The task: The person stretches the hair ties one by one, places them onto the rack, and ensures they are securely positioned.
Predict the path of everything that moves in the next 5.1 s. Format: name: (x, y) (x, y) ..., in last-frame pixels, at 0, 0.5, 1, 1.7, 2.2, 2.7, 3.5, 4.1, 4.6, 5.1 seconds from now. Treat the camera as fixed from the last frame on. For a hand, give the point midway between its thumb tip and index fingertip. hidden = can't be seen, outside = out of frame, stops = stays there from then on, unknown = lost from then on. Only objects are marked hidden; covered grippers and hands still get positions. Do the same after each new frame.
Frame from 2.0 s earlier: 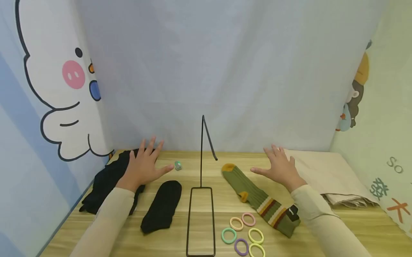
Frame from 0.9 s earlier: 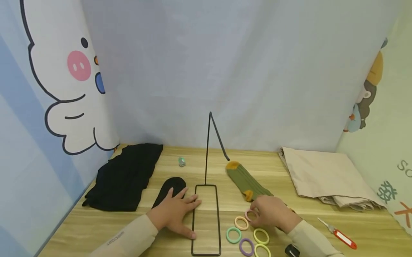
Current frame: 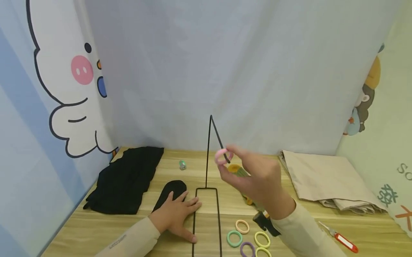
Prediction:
pink hair tie: (223, 156) (215, 133) stops
peach hair tie: (242, 226) (242, 226) (242, 226) (242, 227) (229, 219) (226, 199) (217, 140) stops
mint green hair tie: (234, 238) (234, 238) (234, 238) (234, 238) (234, 238) (234, 238) (234, 238) (234, 238) (232, 238) (229, 230)
right hand: (222, 153) (225, 164) (235, 209) (237, 223) (225, 216) (224, 195) (227, 171) (229, 227) (233, 236) (225, 226)

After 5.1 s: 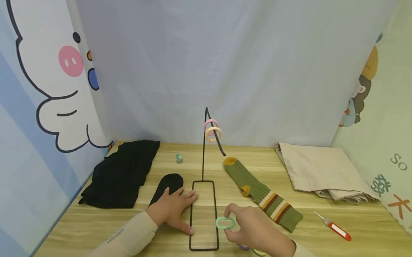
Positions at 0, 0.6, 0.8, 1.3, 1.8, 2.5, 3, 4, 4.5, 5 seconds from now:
mint green hair tie: (225, 223) (229, 185) (224, 158) (214, 137) stops
purple hair tie: (243, 246) (243, 246) (243, 246) (243, 246) (243, 246) (244, 241) (239, 240) (223, 204) (226, 163) (215, 141)
right hand: (222, 219) (227, 180) (223, 155) (227, 150) (230, 192) (240, 238) (233, 236) (219, 200) (224, 161) (224, 162)

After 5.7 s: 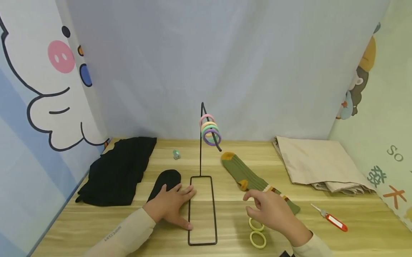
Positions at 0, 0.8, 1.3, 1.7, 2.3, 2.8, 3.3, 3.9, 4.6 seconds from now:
yellow hair tie: (256, 223) (256, 223) (241, 213) (231, 203) (217, 148) (212, 138) stops
yellow hair tie: (257, 239) (257, 239) (257, 239) (257, 239) (257, 239) (257, 239) (257, 239) (258, 241) (247, 231)
right hand: (240, 200) (251, 219) (236, 209) (227, 197) (218, 148) (222, 163) (236, 198) (251, 235) (241, 228)

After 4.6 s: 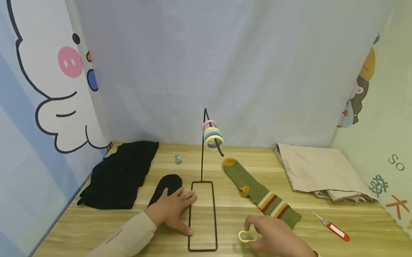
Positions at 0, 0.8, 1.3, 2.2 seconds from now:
yellow hair tie: (248, 236) (234, 196) (226, 161) (225, 167)
right hand: (242, 234) (228, 192) (223, 159) (221, 150)

